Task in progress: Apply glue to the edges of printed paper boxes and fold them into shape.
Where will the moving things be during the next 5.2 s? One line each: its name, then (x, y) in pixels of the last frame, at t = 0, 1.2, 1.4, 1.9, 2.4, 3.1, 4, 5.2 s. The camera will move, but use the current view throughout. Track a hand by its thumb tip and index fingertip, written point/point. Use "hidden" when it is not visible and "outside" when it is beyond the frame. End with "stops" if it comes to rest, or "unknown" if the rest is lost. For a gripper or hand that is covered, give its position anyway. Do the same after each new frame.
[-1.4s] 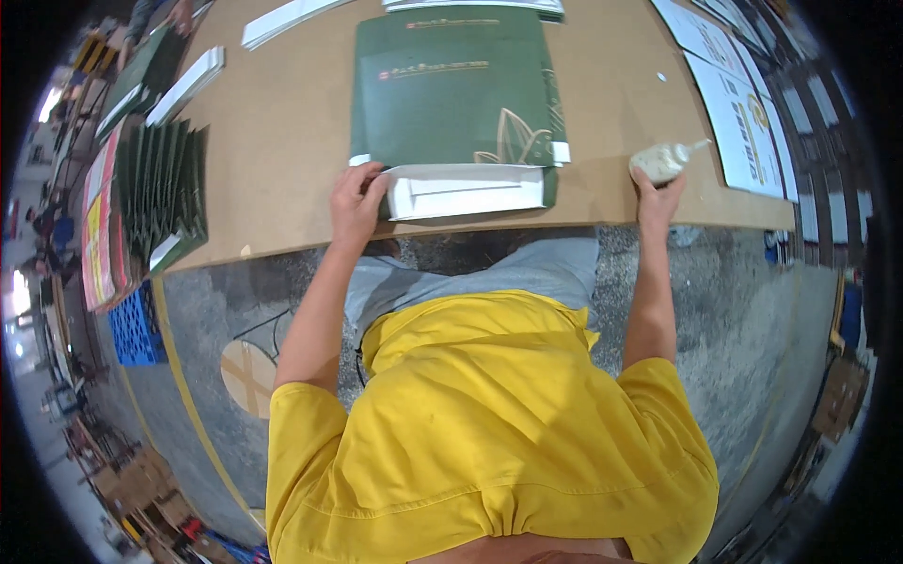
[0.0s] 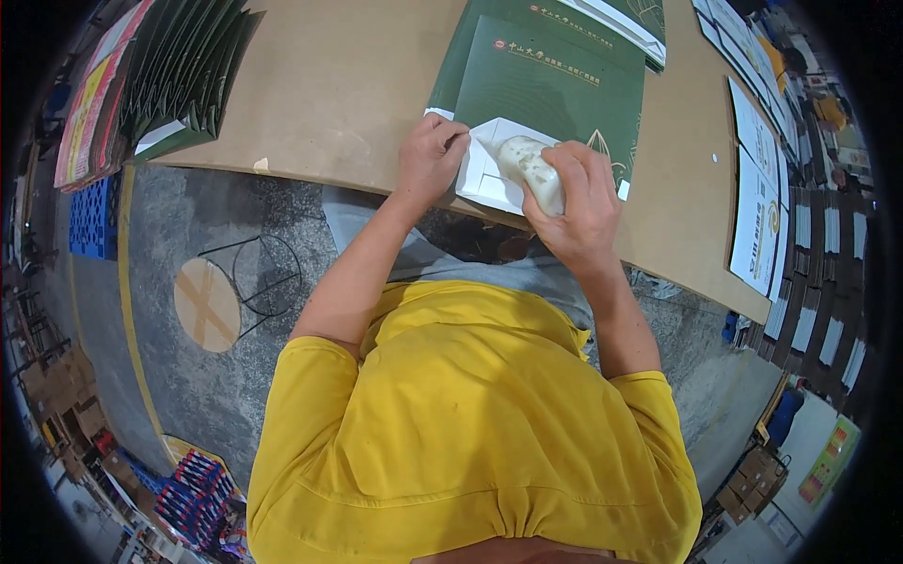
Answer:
white glue squeeze bottle: (533, 171) (637, 186) (674, 247) (647, 238) (679, 256) (546, 203) (543, 216) (625, 255)
green printed paper bag: (543, 113) (542, 118) (537, 120) (537, 119) (532, 119) (544, 117) (544, 124) (537, 131)
left hand: (465, 138)/(465, 132) (456, 136)/(455, 132) (449, 135)/(447, 130) (448, 133)/(446, 127) (437, 144)/(437, 132) (442, 195)/(456, 148) (440, 194)/(457, 148) (432, 189)/(448, 146)
right hand: (535, 190)/(546, 154) (647, 193)/(666, 172) (665, 250)/(693, 239) (636, 244)/(669, 234) (674, 263)/(700, 251) (548, 211)/(566, 174) (545, 223)/(558, 190) (618, 261)/(637, 235)

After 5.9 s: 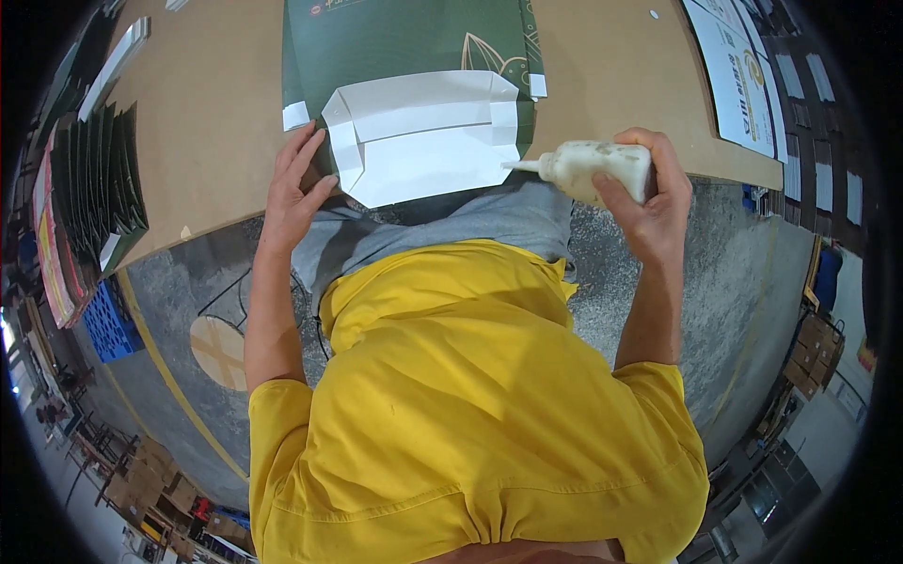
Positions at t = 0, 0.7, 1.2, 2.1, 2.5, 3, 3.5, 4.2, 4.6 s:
white glue squeeze bottle: (597, 171) (587, 169) (621, 161) (681, 122) (648, 115) (660, 121) stops
green printed paper bag: (412, 68) (412, 67) (412, 66) (402, 68) (406, 63) (409, 67) (404, 76) (410, 66) (427, 50)
right hand: (596, 179)/(616, 144) (590, 171)/(607, 141) (622, 164)/(637, 137) (687, 141)/(671, 119) (636, 125)/(669, 129) (617, 115)/(639, 93) (535, 163)/(508, 118) (486, 122)/(529, 93) (508, 117)/(547, 77)

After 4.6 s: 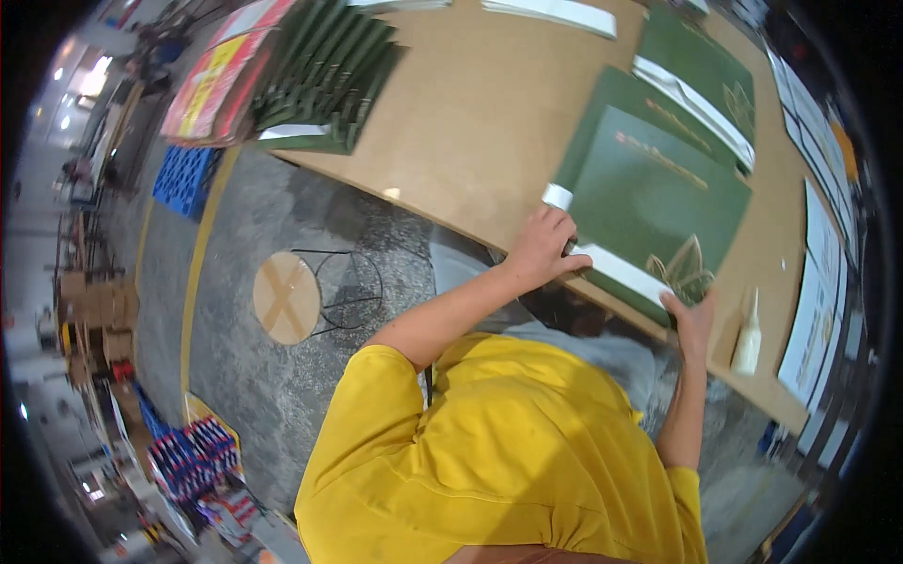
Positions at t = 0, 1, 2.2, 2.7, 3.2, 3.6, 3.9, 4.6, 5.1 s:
green printed paper bag: (649, 214) (382, 81) (369, 95) stops
green printed paper bag: (663, 118) (663, 118) (681, 234) (645, 241) (682, 239) (661, 255) (654, 258) (654, 242) (629, 254)
left hand: (581, 261)/(571, 233) (373, 98)/(367, 80) (600, 110)/(594, 91) (599, 128)/(595, 119) (593, 101)/(588, 109) (610, 120)/(599, 127) (614, 132)/(598, 140) (565, 77)/(574, 104) (557, 167)/(543, 128)
right hand: (664, 294)/(698, 278) (338, 138)/(352, 109) (658, 310)/(665, 298) (660, 331)/(665, 319) (644, 354)/(656, 332) (719, 236)/(718, 226) (712, 233)/(709, 223) (679, 221)/(709, 196) (636, 220)/(681, 208)

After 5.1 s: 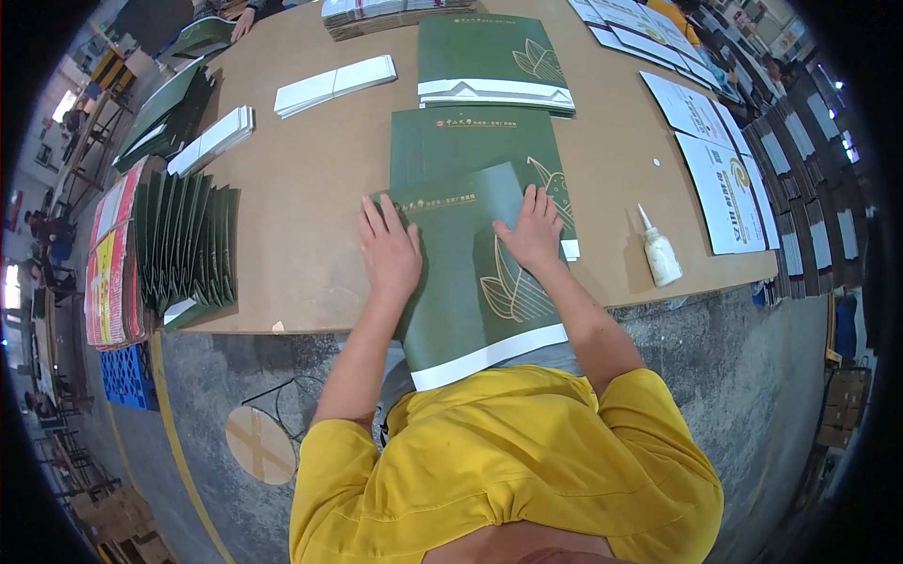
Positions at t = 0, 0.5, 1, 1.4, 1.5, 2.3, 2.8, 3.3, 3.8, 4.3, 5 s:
green printed paper bag: (473, 275) (473, 261) (476, 254) (489, 260) (482, 256) (473, 252) (475, 251) (473, 248) (477, 254) (482, 266) (469, 263)
left hand: (402, 224)/(373, 199) (378, 200)/(381, 210) (393, 197)/(388, 189) (433, 208)/(416, 180) (434, 210)/(408, 180) (429, 289)/(420, 254) (417, 278)/(393, 271) (400, 272)/(398, 270) (402, 222)/(393, 227) (433, 226)/(421, 203) (449, 241)/(418, 203)
right hand: (498, 224)/(534, 187) (519, 178)/(541, 180) (530, 183)/(539, 185) (528, 194)/(528, 175) (520, 228)/(524, 206) (501, 264)/(522, 219) (505, 272)/(523, 224) (504, 272)/(522, 225) (502, 263)/(519, 223) (485, 194)/(506, 168) (478, 183)/(505, 150)

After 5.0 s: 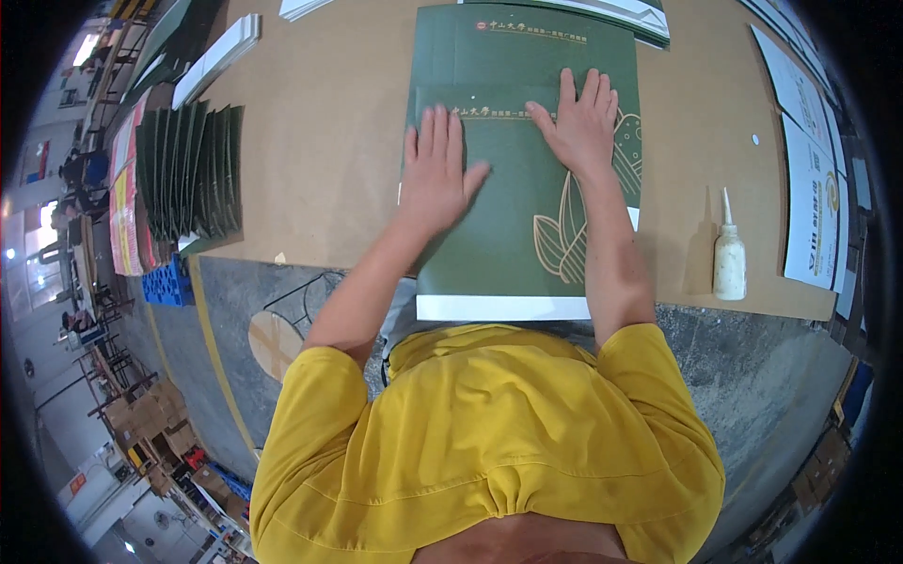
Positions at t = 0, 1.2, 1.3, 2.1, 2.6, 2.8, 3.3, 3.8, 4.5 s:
green printed paper bag: (504, 200) (533, 186) stops
left hand: (482, 171)/(448, 121) (424, 233)/(442, 207) (424, 238)/(444, 214) (422, 244)/(453, 219) (420, 236)/(440, 213) (420, 231)/(438, 210) (423, 234)/(441, 216) (421, 235)/(432, 220) (421, 235)/(431, 223)
right hand: (530, 103)/(571, 68) (625, 264)/(604, 233) (628, 267)/(604, 235) (620, 268)/(604, 233) (627, 265)/(615, 239) (628, 262)/(616, 240) (629, 265)/(613, 240) (630, 261)/(615, 242) (636, 256)/(619, 244)

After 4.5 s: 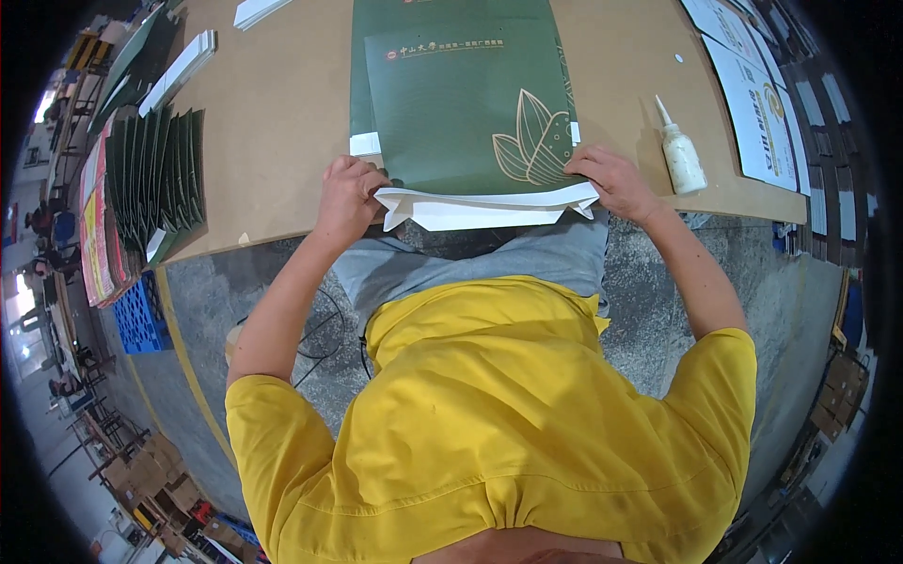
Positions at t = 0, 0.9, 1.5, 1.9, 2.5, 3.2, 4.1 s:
green printed paper bag: (473, 124) (470, 115) (478, 108) (473, 102) (469, 105) (465, 119) (469, 118)
left hand: (379, 198)/(386, 183) (373, 189)/(378, 178) (381, 189)/(378, 177) (387, 190)/(381, 181) (380, 176)/(384, 180) (394, 181)/(384, 179) (558, 177)/(553, 170)
right hand: (590, 176)/(571, 167) (583, 157)/(569, 160) (605, 103)/(592, 90) (426, 184)/(423, 186) (409, 192)/(413, 188) (441, 221)/(428, 213) (598, 150)/(579, 166)

